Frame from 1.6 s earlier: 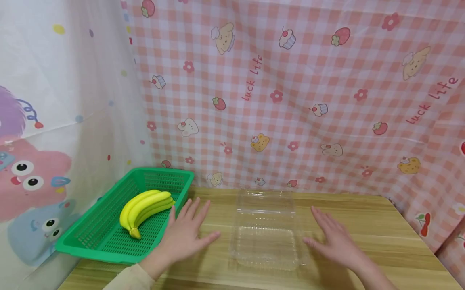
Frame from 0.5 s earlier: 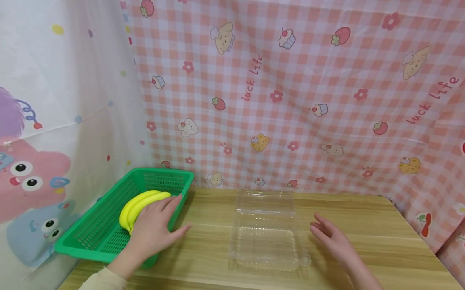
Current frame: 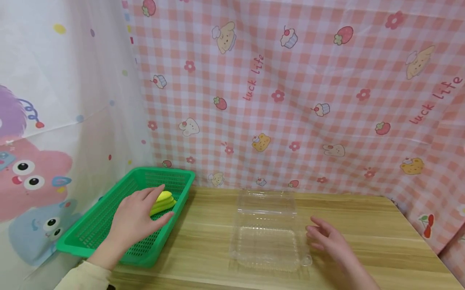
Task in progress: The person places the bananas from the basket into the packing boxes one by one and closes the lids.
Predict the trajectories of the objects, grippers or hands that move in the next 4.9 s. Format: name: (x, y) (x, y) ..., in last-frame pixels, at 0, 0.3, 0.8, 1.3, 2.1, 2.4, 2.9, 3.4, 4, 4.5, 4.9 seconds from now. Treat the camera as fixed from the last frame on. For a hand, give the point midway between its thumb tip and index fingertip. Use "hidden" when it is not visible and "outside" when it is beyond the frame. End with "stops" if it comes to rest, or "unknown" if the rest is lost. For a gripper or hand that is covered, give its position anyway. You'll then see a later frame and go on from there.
left hand: (170, 198) (164, 189) (164, 174) (166, 171) (162, 176) (164, 182) (164, 188) (167, 194) (166, 199) (165, 196) (166, 188)
right hand: (305, 220) (302, 222) (301, 223) (300, 224) (299, 227) stops

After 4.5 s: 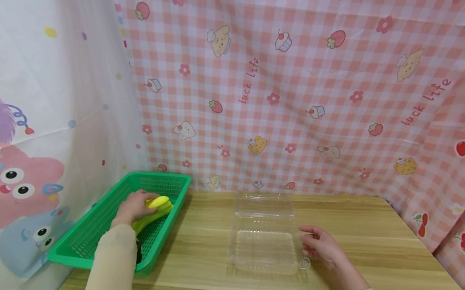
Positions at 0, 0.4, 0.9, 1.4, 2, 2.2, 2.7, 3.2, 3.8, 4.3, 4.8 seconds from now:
bunch of yellow bananas: (145, 211) (145, 207) (146, 199) (150, 192) (170, 188) (178, 189) (202, 195) (229, 203) (262, 217) (265, 227) (266, 234)
left hand: (161, 201) (162, 192) (161, 185) (167, 178) (186, 178) (193, 180) (217, 188) (241, 199) (275, 215) (281, 228) (282, 236)

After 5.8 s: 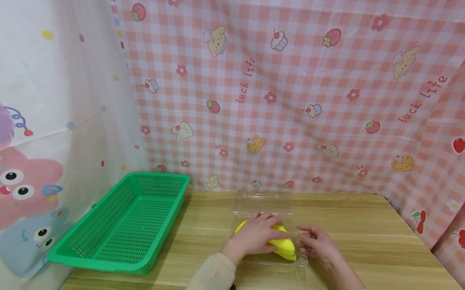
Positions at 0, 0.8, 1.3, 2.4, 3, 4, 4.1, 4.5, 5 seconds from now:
left hand: (281, 238) (276, 232) (258, 216) (228, 204) (225, 201) (227, 199) stops
right hand: (293, 228) (293, 228) (294, 228) (301, 212) (296, 204) (293, 203) stops

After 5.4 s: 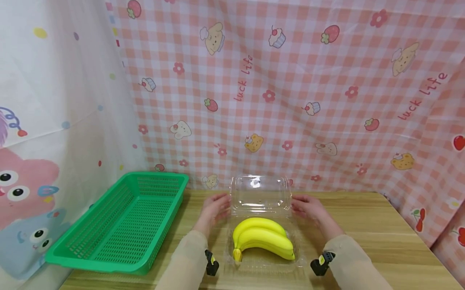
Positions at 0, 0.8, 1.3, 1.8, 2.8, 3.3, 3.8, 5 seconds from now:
clear plastic clamshell box: (262, 230) (263, 227) (262, 227) (263, 229) (263, 236) stops
left hand: (228, 193) (228, 192) (228, 194) (228, 199) (226, 213) (226, 218) (226, 223) (224, 227)
right hand: (289, 198) (288, 196) (290, 199) (292, 202) (295, 213) (294, 219) (295, 223) (296, 226)

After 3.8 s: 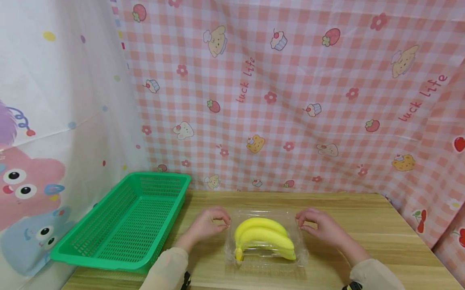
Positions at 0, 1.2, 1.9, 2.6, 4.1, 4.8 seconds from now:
left hand: (228, 223) (225, 227) (224, 234) (227, 238) (229, 244) (229, 245)
right hand: (296, 223) (297, 226) (302, 231) (300, 240) (297, 249) (297, 249)

